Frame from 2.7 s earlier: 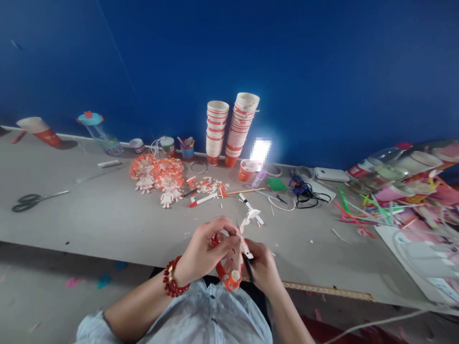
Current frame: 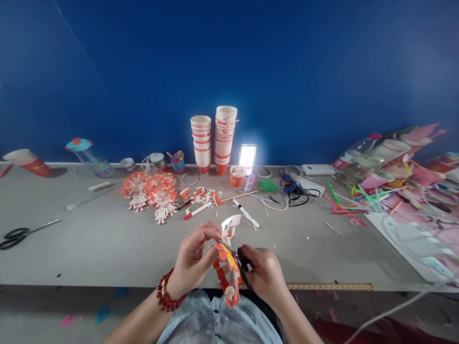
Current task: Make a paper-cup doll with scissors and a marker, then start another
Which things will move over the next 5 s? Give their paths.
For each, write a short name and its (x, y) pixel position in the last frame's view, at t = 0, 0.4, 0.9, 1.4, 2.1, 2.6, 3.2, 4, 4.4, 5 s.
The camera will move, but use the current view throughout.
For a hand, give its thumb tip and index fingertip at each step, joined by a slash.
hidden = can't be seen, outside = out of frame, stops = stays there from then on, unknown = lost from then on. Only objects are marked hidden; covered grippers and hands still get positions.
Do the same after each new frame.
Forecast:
orange and white paper-cup doll: (227, 265) (226, 267) (227, 266) (228, 267) (227, 265) (219, 257) (225, 256) (224, 246) (221, 246) (208, 230)
black-handled scissors: (240, 259) (240, 258) (241, 257) (241, 256) (250, 267) (249, 257) (249, 262) (261, 237) (250, 231) (250, 239)
left hand: (218, 246)/(221, 238) (218, 249)/(219, 243) (218, 252)/(219, 243) (220, 246)/(220, 242) (226, 239)/(228, 241) (222, 238)/(226, 242) (227, 242)/(233, 245) (227, 235)/(235, 236) (223, 234)/(241, 220) unknown
right hand: (241, 265)/(247, 270) (243, 266)/(248, 270) (246, 265)/(248, 268) (243, 263)/(247, 269) (240, 263)/(250, 272) (242, 256)/(251, 268) (233, 271)/(250, 276) (246, 241)/(245, 243) (234, 239)/(238, 239) (232, 240)/(234, 242)

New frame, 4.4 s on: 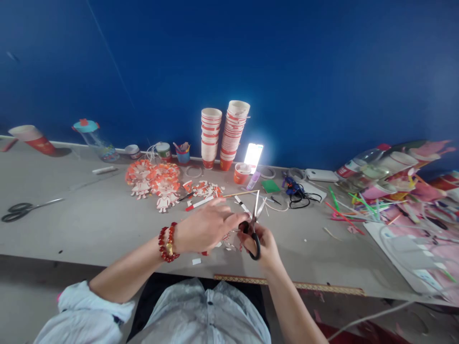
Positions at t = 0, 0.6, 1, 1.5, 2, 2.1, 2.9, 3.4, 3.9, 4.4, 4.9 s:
orange and white paper-cup doll: (224, 239) (211, 223) (211, 215) (213, 215) (214, 215) (214, 215) (214, 215) (214, 215) (213, 215) (214, 217) (215, 218)
black-handled scissors: (253, 227) (252, 235) (239, 253) stops
right hand: (237, 234)/(240, 234) (235, 234)/(236, 237) (230, 259)/(231, 267) (223, 268)/(229, 273) (222, 267)/(230, 274) (223, 266)/(231, 277) (222, 268)/(230, 275) (224, 266)/(232, 277) (228, 266)/(229, 272) (226, 266)/(232, 271) (225, 271)/(234, 272)

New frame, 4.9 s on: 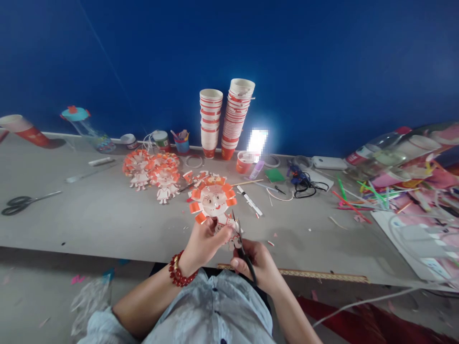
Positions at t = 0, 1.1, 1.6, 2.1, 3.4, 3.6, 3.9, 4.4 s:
orange and white paper-cup doll: (217, 210) (215, 211) (212, 213) (210, 221) (216, 229) (214, 225) (214, 217) (220, 218)
black-handled scissors: (241, 247) (241, 245) (241, 244) (243, 242) (246, 241) (245, 241) (263, 242) (261, 233)
left hand: (232, 224)/(231, 229) (232, 223)/(235, 225) (231, 223)/(233, 222) (231, 225)/(231, 222) (235, 229)/(235, 231) (232, 227)/(231, 226) (229, 225)/(228, 221) (236, 233)/(234, 229)
right hand: (228, 264)/(237, 264) (233, 258)/(237, 262) (233, 256)/(235, 260) (238, 255)/(236, 262) (237, 249)/(235, 259) (237, 248)/(236, 263) (254, 249)/(249, 248) (243, 239)/(243, 242)

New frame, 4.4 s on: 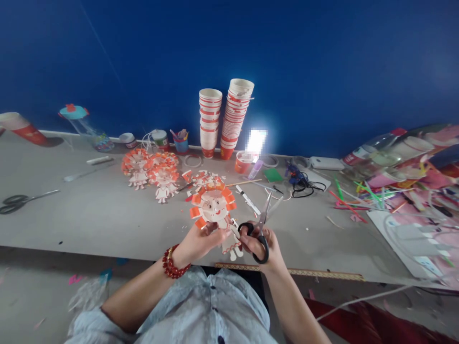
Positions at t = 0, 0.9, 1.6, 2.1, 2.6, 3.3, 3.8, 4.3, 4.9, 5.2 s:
orange and white paper-cup doll: (219, 217) (223, 217) (222, 212) (216, 218) (207, 217) (204, 212) (204, 213) (208, 216) stops
black-handled scissors: (259, 231) (258, 235) (249, 236) (242, 240) (238, 232) (245, 222) (236, 232) (231, 230) (227, 235) (227, 235)
left hand: (234, 231)/(233, 228) (230, 228)/(229, 224) (217, 221)/(220, 231) (203, 221)/(212, 214) (209, 217)/(212, 214) (205, 211)/(209, 209) (209, 211)/(208, 206) (214, 211)/(211, 209) (215, 214)/(214, 210) (214, 213)/(215, 209)
right hand: (241, 237)/(242, 240) (239, 243)/(241, 241) (227, 242)/(234, 245) (220, 249)/(228, 247) (224, 236)/(226, 234) (243, 228)/(250, 221) (228, 234)/(236, 243) (236, 238)/(233, 239) (226, 232)/(228, 238) (227, 232)/(226, 238)

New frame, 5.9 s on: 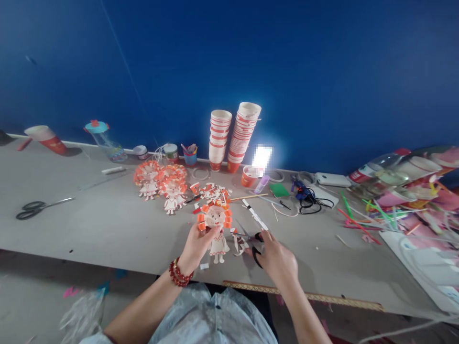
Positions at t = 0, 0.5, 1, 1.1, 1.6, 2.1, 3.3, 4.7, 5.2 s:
orange and white paper-cup doll: (216, 229) (217, 228) (220, 235) (220, 234) (227, 240) (226, 235) (231, 245) (224, 255) (222, 250)
black-handled scissors: (254, 243) (247, 243) hidden hidden hidden hidden (247, 253) stops
left hand: (222, 226)/(220, 226) (221, 227)/(221, 227) (225, 230)/(225, 221) (224, 231)/(224, 223) (231, 237)/(231, 236) (222, 222)/(225, 223) (222, 220)/(219, 201) (227, 240)/(227, 236) (224, 235)/(225, 230)
right hand: (252, 247)/(259, 236) (251, 253)/(257, 246) (232, 231)/(225, 210) (233, 232)/(228, 210) (241, 222)/(240, 218) (238, 223)/(241, 221) (238, 230)/(241, 223) (237, 224)/(230, 216) (244, 228)/(239, 224)

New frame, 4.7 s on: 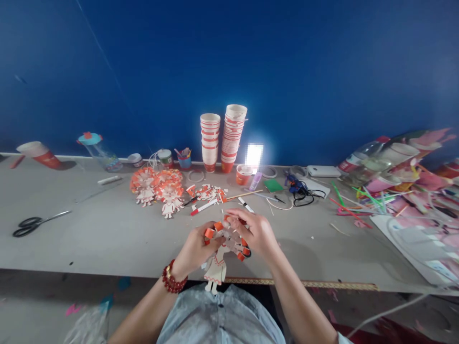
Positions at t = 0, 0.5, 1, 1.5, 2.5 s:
orange and white paper-cup doll: (221, 250) (219, 246) (220, 242) stops
left hand: (223, 237)/(223, 233) (221, 232)/(221, 227) (219, 230)/(218, 223) (217, 228)/(215, 220) (212, 223)/(212, 225)
right hand: (231, 220)/(225, 213) (238, 224)/(234, 220) (234, 222)/(234, 204) (231, 228)/(235, 215) (227, 223)/(228, 226)

